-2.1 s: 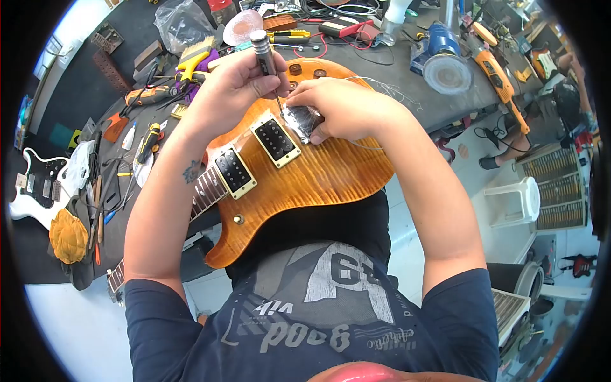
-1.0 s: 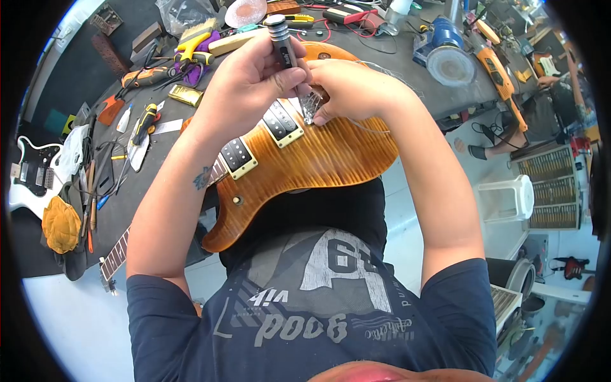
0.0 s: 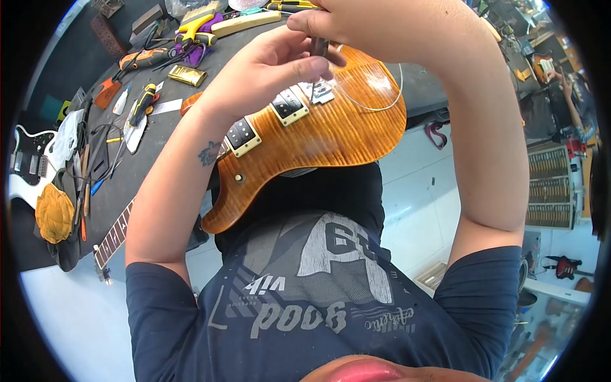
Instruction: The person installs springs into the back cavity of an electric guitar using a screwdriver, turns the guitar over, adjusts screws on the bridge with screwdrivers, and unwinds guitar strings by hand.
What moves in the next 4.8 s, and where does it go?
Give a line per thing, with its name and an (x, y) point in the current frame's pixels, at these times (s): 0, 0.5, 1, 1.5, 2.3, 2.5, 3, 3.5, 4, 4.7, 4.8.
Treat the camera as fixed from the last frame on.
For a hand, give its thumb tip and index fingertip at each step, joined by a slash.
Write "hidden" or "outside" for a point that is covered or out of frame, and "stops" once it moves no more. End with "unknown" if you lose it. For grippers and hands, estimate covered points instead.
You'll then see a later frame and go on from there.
silver and black precision screwdriver: (318, 53) (318, 47) (319, 50) (320, 49) (323, 45) (321, 48) (315, 58) (309, 63) (310, 63) stops
left hand: (326, 70)/(337, 50) (327, 62)/(325, 45) (327, 68)/(332, 46) (326, 69)/(323, 55) (327, 65)/(335, 54) (330, 68)/(329, 56) (337, 50)/(333, 32) (327, 58)/(336, 28) (335, 49)/(326, 27) (337, 46)/(330, 25) (335, 52)/(336, 26)
right hand: (320, 28)/(343, 30) (349, 16)/(345, 20) (355, 27)/(358, 28) (345, 21)/(341, 6) (310, 140)/(318, 105) (311, 135)/(318, 109) (316, 128)/(325, 122) (321, 123)/(328, 121) (321, 123)/(325, 121) (322, 125)/(321, 115) (324, 125)/(320, 110)

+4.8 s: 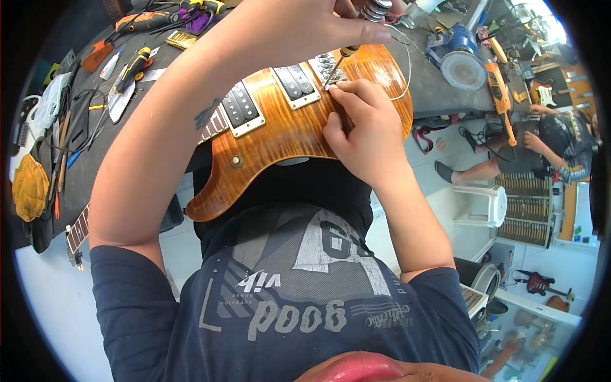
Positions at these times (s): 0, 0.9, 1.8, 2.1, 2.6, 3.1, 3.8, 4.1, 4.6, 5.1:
silver and black precision screwdriver: (353, 45) (352, 42) (359, 36) (355, 42) (360, 29) (368, 18) (240, 24) (146, 82) (157, 102) (371, 187)
left hand: (379, 41)/(385, 15) (366, 33)/(378, 10) (377, 35)/(392, 9) (372, 36)/(385, 8) (366, 40)/(372, 18) (376, 31)/(377, 13) (262, 26)/outside (154, 95)/(170, 59) (162, 134)/(173, 72) (323, 211)/(344, 183)
right hand: (337, 115)/(336, 99) (333, 89)/(349, 79) (336, 90)/(347, 79) (337, 90)/(347, 79) (336, 91)/(349, 80) (335, 93)/(345, 82) (501, 192)/(513, 135) unknown

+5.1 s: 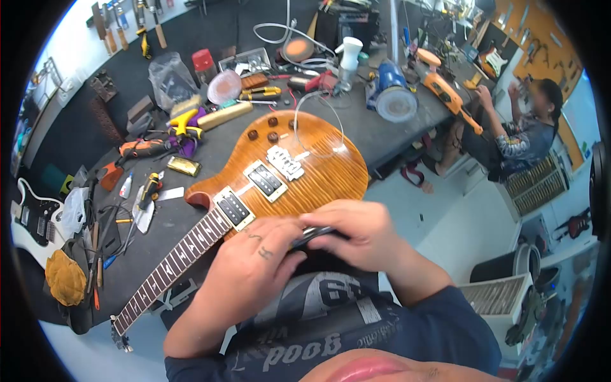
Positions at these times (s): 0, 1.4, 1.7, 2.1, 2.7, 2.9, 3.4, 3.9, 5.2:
silver and black precision screwdriver: (313, 234) hidden hidden hidden hidden hidden hidden (384, 145) (384, 145)
coiled bundle of guitar strings: (319, 124) (323, 96) (327, 99) (338, 100) (330, 106) (328, 105) (325, 109) (321, 110) (313, 123)
left hand: (293, 258)/(292, 236) (307, 113)/(307, 107) (303, 118)/(305, 109) (315, 117)/(312, 113) (310, 132)/(309, 118) (312, 118)/(314, 118) (310, 117)/(309, 116) (316, 121)/(315, 126) (285, 92)/(292, 96)
right hand: (318, 239)/(313, 209) (342, 100)/(338, 88) (351, 103)/(350, 97) (359, 103)/(359, 97) (354, 110)/(358, 107) (347, 107)/(351, 105) (340, 120)/(346, 119) (319, 133)/(326, 94) (350, 110)/(343, 113)

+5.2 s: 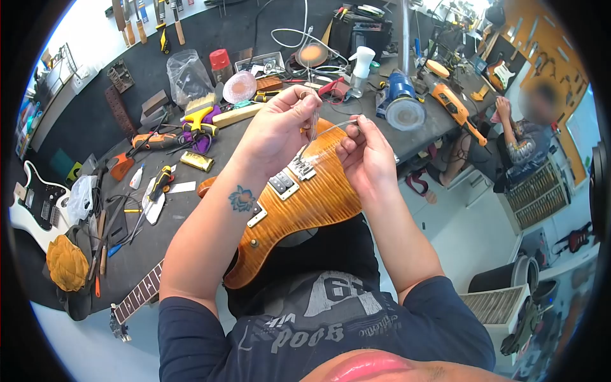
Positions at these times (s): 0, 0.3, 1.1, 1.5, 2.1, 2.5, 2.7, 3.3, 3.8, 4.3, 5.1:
coiled bundle of guitar strings: (329, 127) (319, 118) (307, 112) (314, 109) (302, 114) (303, 119) (308, 112) (327, 103) (338, 108) (341, 111) (325, 124)
left hand: (307, 98)/(312, 101) (291, 90)/(298, 93) (297, 93)/(314, 94) (310, 117)/(308, 102) (295, 111)/(293, 98) (284, 110)/(278, 102) (291, 113)/(285, 104) (309, 126)/(302, 115) (313, 131)/(313, 121) (316, 131)/(312, 119) (320, 131)/(310, 121)
right hand: (363, 117)/(356, 120) (362, 112)/(357, 115) (318, 119)/(318, 105) (321, 113)/(325, 103) (321, 121)/(321, 115) (328, 115)/(322, 113) (335, 99)/(329, 98) (348, 91)/(351, 90) (358, 101)/(366, 94) (360, 111)/(368, 99) (331, 125)/(333, 117)

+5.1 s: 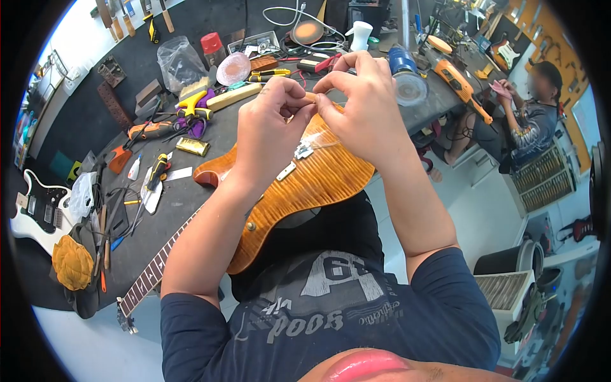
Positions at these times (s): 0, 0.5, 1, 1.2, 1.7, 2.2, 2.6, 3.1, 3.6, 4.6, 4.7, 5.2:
coiled bundle of guitar strings: (317, 98) (317, 92) (321, 90) (323, 91) (326, 93) (328, 96) (314, 88) (302, 89) (295, 85) (291, 95) (293, 95) (296, 92)
left hand: (312, 106)/(300, 96) (306, 99)/(294, 90) (309, 102)/(298, 91) (311, 105)/(300, 93) (313, 110)/(303, 100) (313, 115)/(306, 97) (296, 108)/(298, 94) (277, 97)/(278, 95) (257, 110)/(262, 111) (275, 126)/(273, 122) stops
right hand: (324, 99)/(325, 90) (331, 102)/(327, 92) (332, 98)/(334, 89) (326, 100)/(332, 91) (330, 96)/(333, 92) (334, 88)/(334, 91) (326, 72)/(329, 71) (333, 90)/(331, 85) (346, 99)/(344, 81) (309, 89)/(307, 87) (313, 89)/(312, 87) (315, 94)/(313, 90)

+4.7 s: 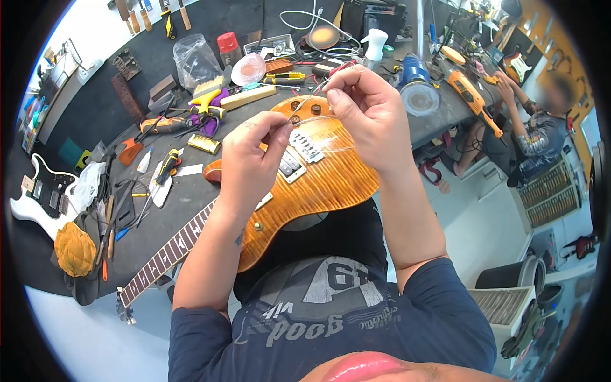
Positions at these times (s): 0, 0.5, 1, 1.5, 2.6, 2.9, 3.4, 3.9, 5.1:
coiled bundle of guitar strings: (308, 99) (311, 97) (318, 113) (310, 117) (325, 110) (319, 110) (329, 202) (336, 209) (347, 196)
left hand: (289, 129)/(286, 124) (291, 128)/(289, 122) (280, 119)/(281, 119) (280, 120)/(281, 120) (275, 116)/(276, 119) (274, 121)/(276, 118) (100, 292)/(47, 280) (278, 257)/(273, 240) (300, 223)/(294, 202)
right hand: (328, 94)/(327, 92) (330, 99)/(328, 96) (364, 113)/(365, 102) (520, 325)/(459, 348) (538, 249)/(516, 268) (342, 329)/(315, 317) (332, 261)/(326, 248) (318, 263)/(315, 255) (324, 246)/(322, 238)

